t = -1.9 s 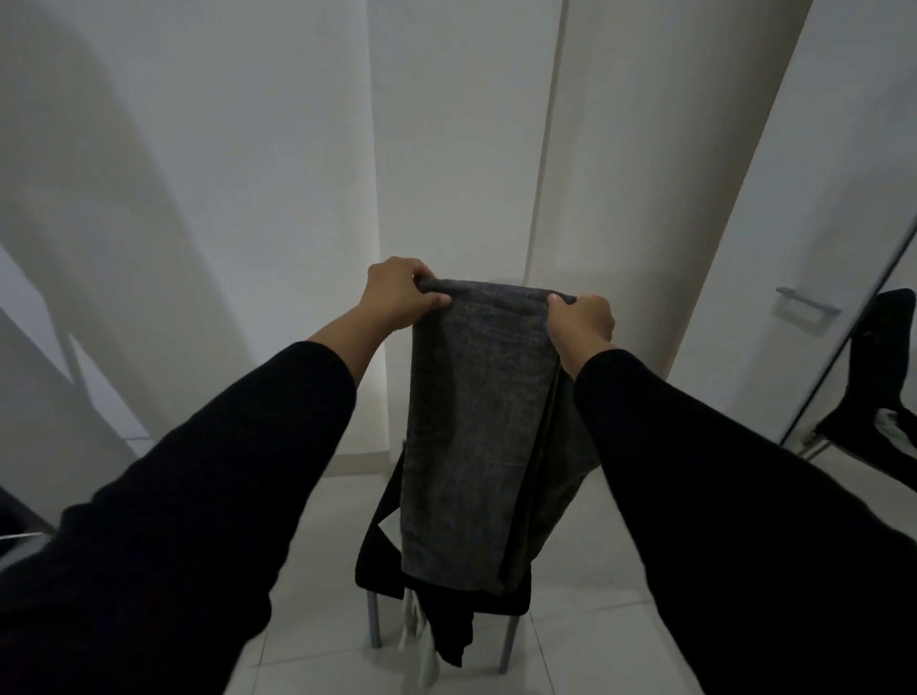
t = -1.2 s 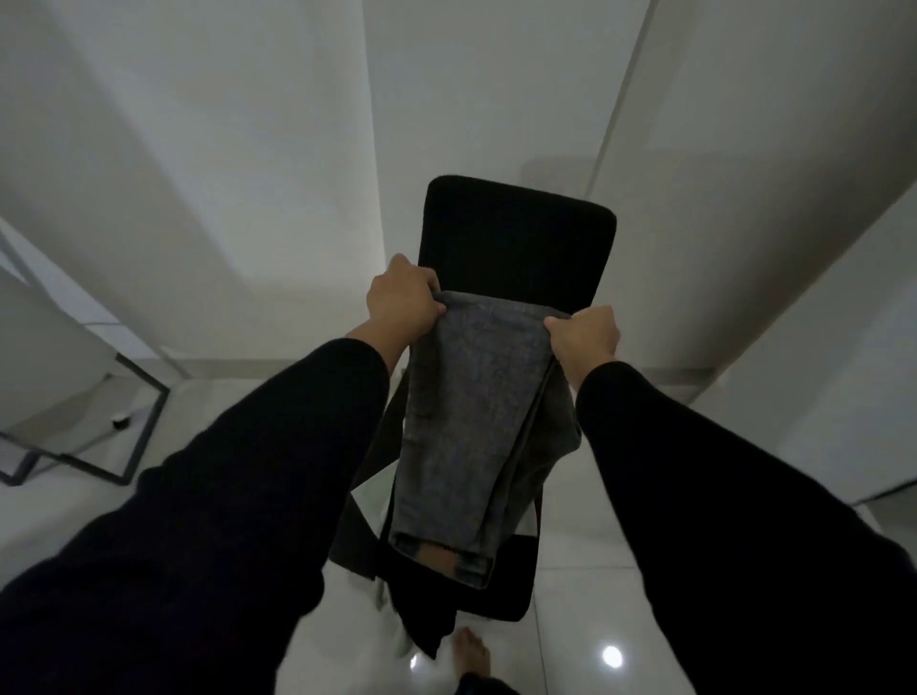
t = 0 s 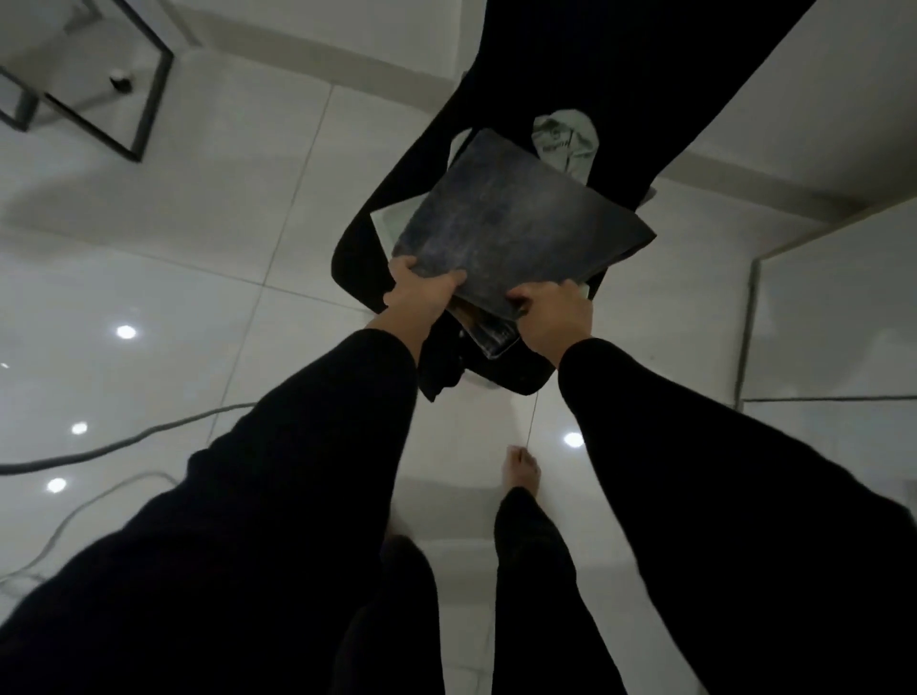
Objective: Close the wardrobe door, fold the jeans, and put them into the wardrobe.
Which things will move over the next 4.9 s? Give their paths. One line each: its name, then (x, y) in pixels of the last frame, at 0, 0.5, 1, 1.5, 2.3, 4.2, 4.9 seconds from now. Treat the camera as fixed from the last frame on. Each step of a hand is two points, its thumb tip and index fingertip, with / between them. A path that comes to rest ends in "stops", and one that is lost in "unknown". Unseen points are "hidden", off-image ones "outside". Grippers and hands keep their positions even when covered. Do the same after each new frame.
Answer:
gray jeans: (509, 226) (499, 235) (541, 235) outside outside outside outside
left hand: (465, 269)/(415, 261) (459, 263)/(419, 299) (451, 239)/(424, 255) (786, 201)/(690, 182) outside outside unknown
right hand: (522, 310)/(505, 291) (551, 223)/(599, 190) (623, 235)/(639, 236) outside outside outside outside

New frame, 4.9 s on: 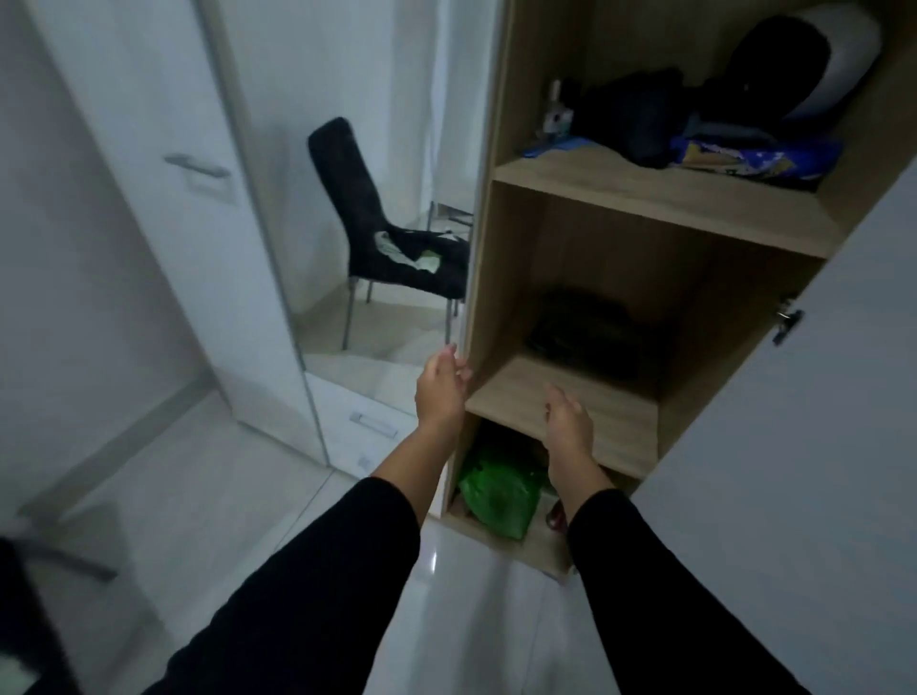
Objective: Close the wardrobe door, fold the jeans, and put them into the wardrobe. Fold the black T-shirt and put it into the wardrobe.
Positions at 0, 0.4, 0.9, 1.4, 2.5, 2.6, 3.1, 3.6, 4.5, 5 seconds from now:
left hand: (447, 352)/(459, 349) (262, 497)/(283, 474) outside outside outside outside outside outside unknown
right hand: (547, 386)/(545, 395) (403, 465)/(405, 464) outside outside outside outside outside outside unknown

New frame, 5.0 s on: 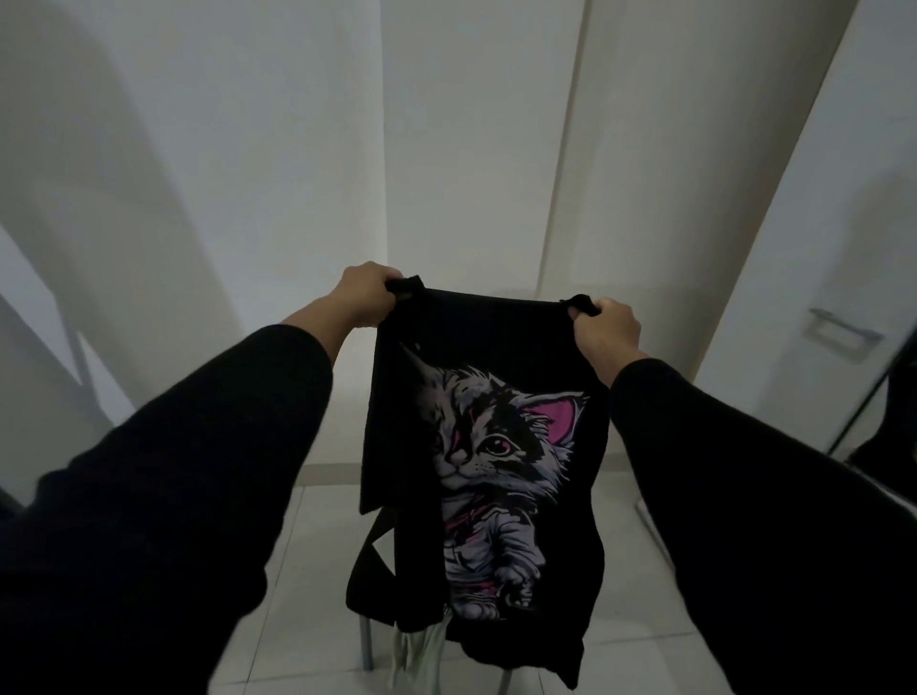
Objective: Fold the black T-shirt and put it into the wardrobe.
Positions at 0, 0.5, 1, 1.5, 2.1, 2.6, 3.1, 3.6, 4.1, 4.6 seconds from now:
black printed T-shirt: (490, 459) (471, 446) (462, 440) (464, 445) (474, 457) (485, 472) (508, 470) (512, 429) (467, 458) (456, 454)
left hand: (394, 293)/(402, 299) (418, 308)/(413, 323) (493, 278)/(488, 291) (495, 287)/(493, 296) (447, 316)/(429, 326) (405, 336)/(414, 338) (422, 319)/(424, 310) (436, 234)/(462, 241) (434, 266)/(468, 276) (424, 268)/(458, 280)
right hand: (577, 307)/(576, 315) (579, 330)/(580, 344) (492, 303)/(473, 296) (510, 317)/(507, 314) (595, 351)/(587, 353) (597, 376)/(600, 383) (624, 348)/(644, 345) (631, 294)/(609, 286) (600, 302)/(590, 297) (566, 298)/(542, 297)

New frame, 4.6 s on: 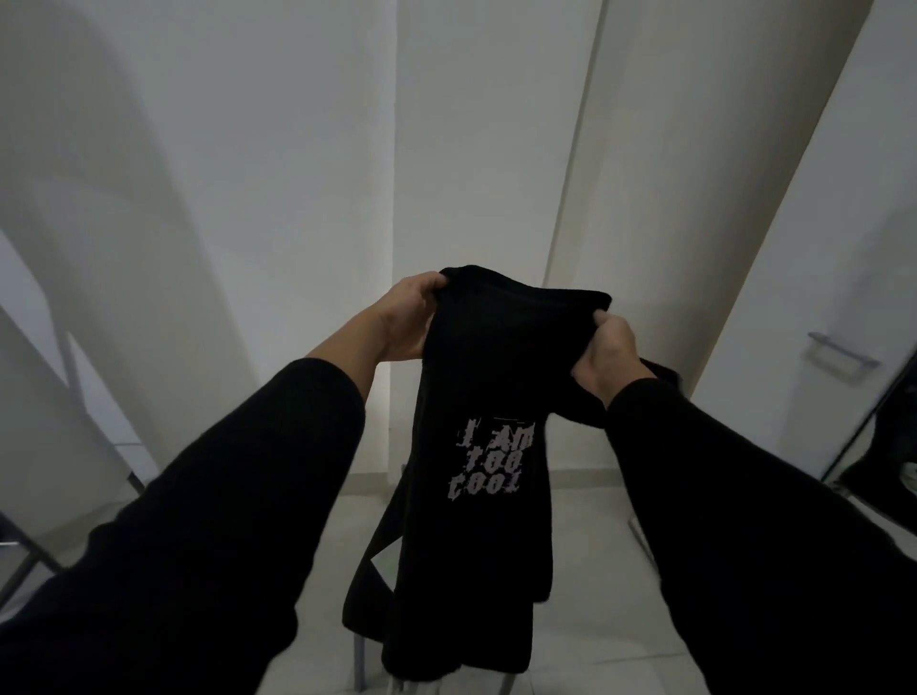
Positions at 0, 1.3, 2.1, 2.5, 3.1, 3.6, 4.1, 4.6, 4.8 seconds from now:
black printed T-shirt: (480, 473) (503, 329) (455, 580) (457, 573) (465, 560) (463, 562) stops
left hand: (451, 284)/(483, 297) (473, 220)/(487, 224) (409, 581)/(423, 584) (416, 561)/(428, 564) (427, 520)/(408, 511) (417, 572)/(379, 609) (411, 576)/(393, 646) (434, 609)/(441, 624) (422, 588)/(431, 599)
right hand: (588, 318)/(562, 315) (545, 245)/(522, 249) (496, 588)/(482, 600) (500, 584)/(493, 594) (501, 513)/(519, 518) (487, 531)/(504, 543) (486, 529)/(508, 536) (480, 533)/(491, 542) (479, 524)/(493, 534)

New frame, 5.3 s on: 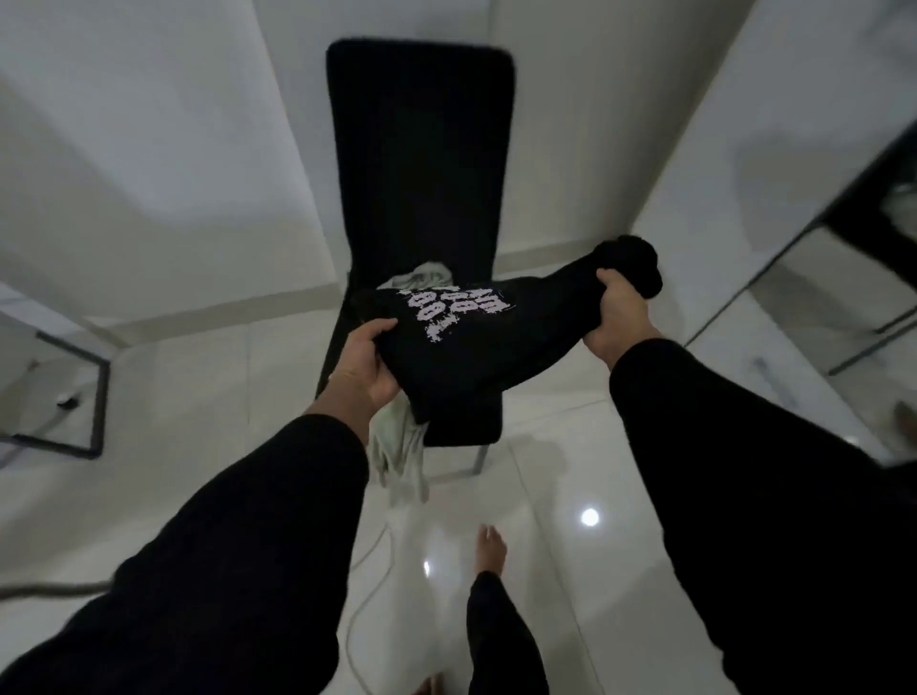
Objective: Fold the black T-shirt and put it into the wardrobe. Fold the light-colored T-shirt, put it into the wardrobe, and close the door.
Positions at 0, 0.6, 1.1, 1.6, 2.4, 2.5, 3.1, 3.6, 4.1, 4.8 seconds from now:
black printed T-shirt: (494, 330) outside outside outside outside outside outside outside hidden hidden
left hand: (403, 326)/(419, 316) outside outside outside unknown
right hand: (591, 269)/(592, 279) outside outside outside outside outside outside outside (675, 375)/(656, 389) (450, 274)/(448, 284)

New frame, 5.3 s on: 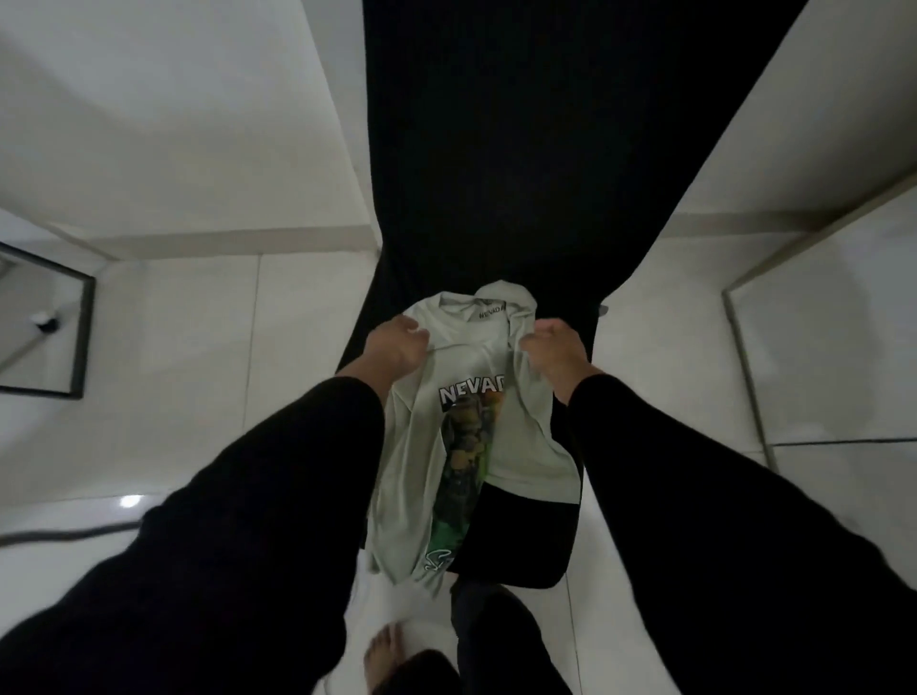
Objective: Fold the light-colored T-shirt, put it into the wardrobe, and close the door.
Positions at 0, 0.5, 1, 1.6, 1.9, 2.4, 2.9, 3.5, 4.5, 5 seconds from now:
light green Nevada T-shirt: (466, 427) (468, 425) (443, 463) hidden hidden hidden hidden hidden hidden hidden
left hand: (423, 327)/(409, 324) (416, 317)/(399, 317) (314, 281)/(308, 303) unknown
right hand: (522, 344)/(524, 333) (510, 314)/(514, 311) (631, 327)/(612, 335) unknown

